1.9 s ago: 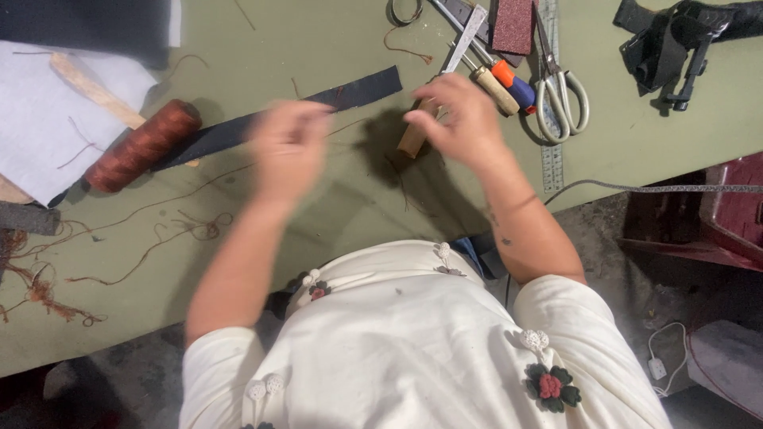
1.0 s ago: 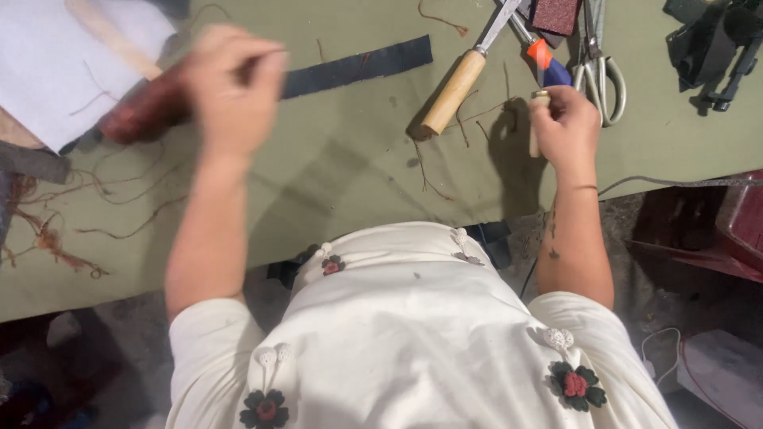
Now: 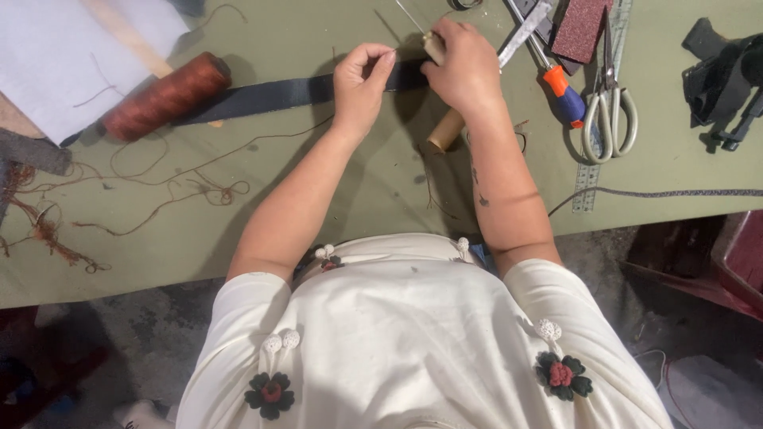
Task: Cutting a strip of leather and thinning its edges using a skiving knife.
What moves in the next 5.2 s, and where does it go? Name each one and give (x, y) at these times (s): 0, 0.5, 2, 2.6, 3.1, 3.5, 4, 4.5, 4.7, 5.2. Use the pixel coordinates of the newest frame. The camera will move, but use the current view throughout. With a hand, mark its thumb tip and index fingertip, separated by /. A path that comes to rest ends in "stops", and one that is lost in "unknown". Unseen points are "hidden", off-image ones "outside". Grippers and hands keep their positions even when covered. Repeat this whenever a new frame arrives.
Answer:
black leather strip: (304, 92) (294, 107) (277, 101) (274, 90) (285, 93) (264, 109) (270, 110) (281, 110) (284, 112) (292, 105)
wooden-handled awl: (434, 45) (438, 39) (419, 61) (440, 52) (444, 49) (434, 57) (433, 59) (444, 57) (437, 62) (426, 70)
left hand: (391, 55)/(394, 60) (387, 56)/(390, 62) (376, 54)/(377, 55) (370, 49)/(374, 49) (382, 59)/(383, 61) (388, 61)/(385, 71) (387, 62)/(386, 71) (388, 66)/(389, 70) (388, 68)/(390, 71) (395, 70)/(397, 70)
right hand: (431, 70)/(440, 51) (423, 56)/(433, 35) (396, 71)/(404, 43) (412, 59)/(427, 28) (415, 54)/(430, 21) (409, 63)/(419, 30) (401, 69)/(412, 32) (416, 59)/(430, 26) (408, 65)/(422, 39) (397, 68)/(403, 65)

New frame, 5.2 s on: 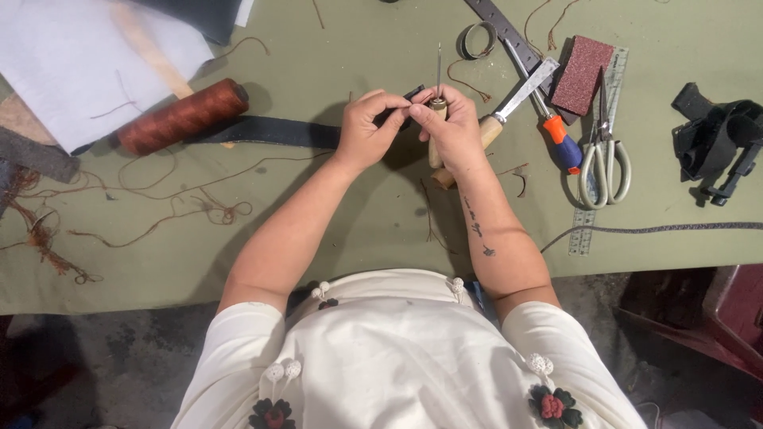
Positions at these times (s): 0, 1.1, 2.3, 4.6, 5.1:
black leather strip: (324, 136) (313, 115) (342, 111) (353, 103) (349, 106)
wooden-handled awl: (438, 111) (462, 110) (471, 112) (470, 117) (469, 118)
spool of rust-brown thread: (182, 117) (182, 117) outside hidden hidden
left hand: (408, 108)/(409, 108) (388, 123)/(391, 104) (337, 17)/outside unknown
right hand: (410, 106)/(415, 104) (438, 95)/(442, 100) (445, 98)/(452, 98) (444, 105)/(450, 103) (442, 104)/(447, 102)

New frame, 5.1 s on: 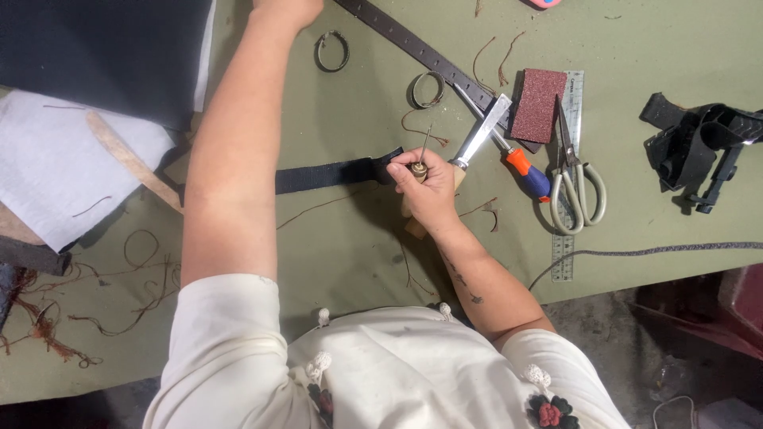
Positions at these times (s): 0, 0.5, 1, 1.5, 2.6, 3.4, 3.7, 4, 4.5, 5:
black leather strip: (298, 179) (291, 182) (295, 196) (284, 203) (275, 201) (276, 202) (276, 199) (280, 200) (287, 199) (289, 201)
wooden-handled awl: (417, 173) (417, 171) (417, 168) (418, 172) (386, 188) (390, 179) (380, 187) (401, 180) (404, 178) (413, 178)
right hand: (388, 164)/(395, 159) (390, 162)/(394, 164) (392, 160)/(397, 163) (394, 160)/(398, 162) (382, 183)/(367, 160) (380, 178)/(373, 151) (381, 193)/(364, 166) (378, 178)/(384, 153) (379, 170)/(384, 161) (388, 166)/(392, 165)

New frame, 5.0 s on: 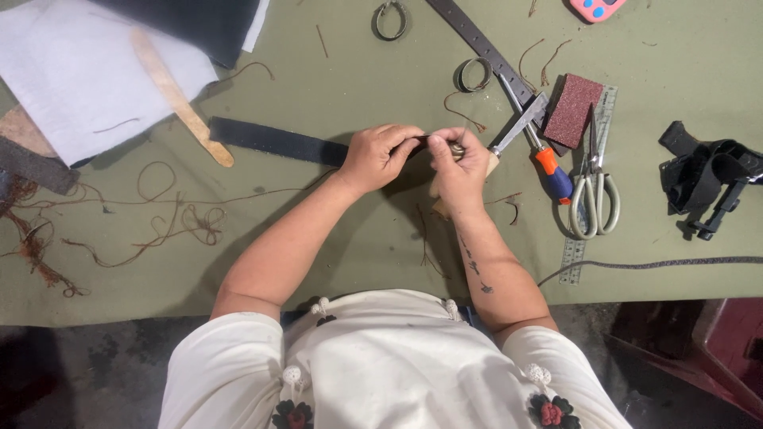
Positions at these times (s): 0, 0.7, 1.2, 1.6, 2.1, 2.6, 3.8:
black leather strip: (328, 153) (409, 121) (383, 117) (378, 118) (399, 104) (387, 109) (396, 104)
wooden-handled awl: (454, 151) (517, 148) (468, 151) (455, 153) (432, 160) (439, 157) (407, 153)
left hand: (414, 137)/(422, 134) (402, 128)/(407, 114) (428, 151)/(432, 135) (422, 144)/(423, 115) (387, 110)/(394, 104) (400, 120)/(402, 115) (378, 103)/(376, 103)
right hand: (432, 136)/(435, 136) (536, 109)/(531, 112) (444, 135)/(451, 137) (431, 138)/(434, 121) (406, 152)/(409, 137) (414, 147)/(416, 135) (404, 157)/(403, 132)

